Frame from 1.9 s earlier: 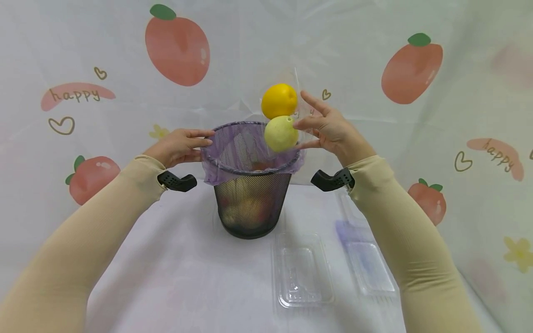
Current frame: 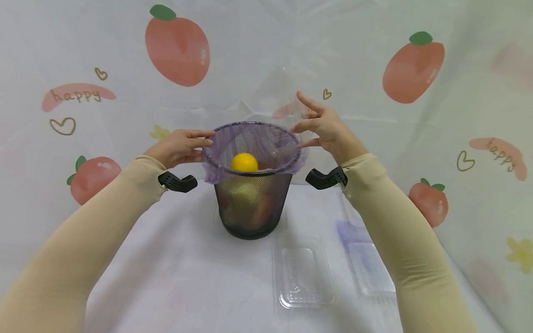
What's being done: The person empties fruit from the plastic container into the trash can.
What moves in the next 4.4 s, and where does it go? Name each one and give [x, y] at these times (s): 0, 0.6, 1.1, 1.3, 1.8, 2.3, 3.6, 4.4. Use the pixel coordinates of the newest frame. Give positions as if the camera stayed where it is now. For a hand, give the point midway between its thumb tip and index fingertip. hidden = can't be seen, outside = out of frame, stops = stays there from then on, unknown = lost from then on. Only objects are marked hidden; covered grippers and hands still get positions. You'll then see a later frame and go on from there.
clear plastic container: [277, 109] [301, 100] [321, 103] [330, 111] [346, 138] [336, 180] [310, 210] [311, 210]
right hand: [292, 109] [316, 99] [340, 102] [350, 109] [365, 138] [345, 173] [326, 203] unknown

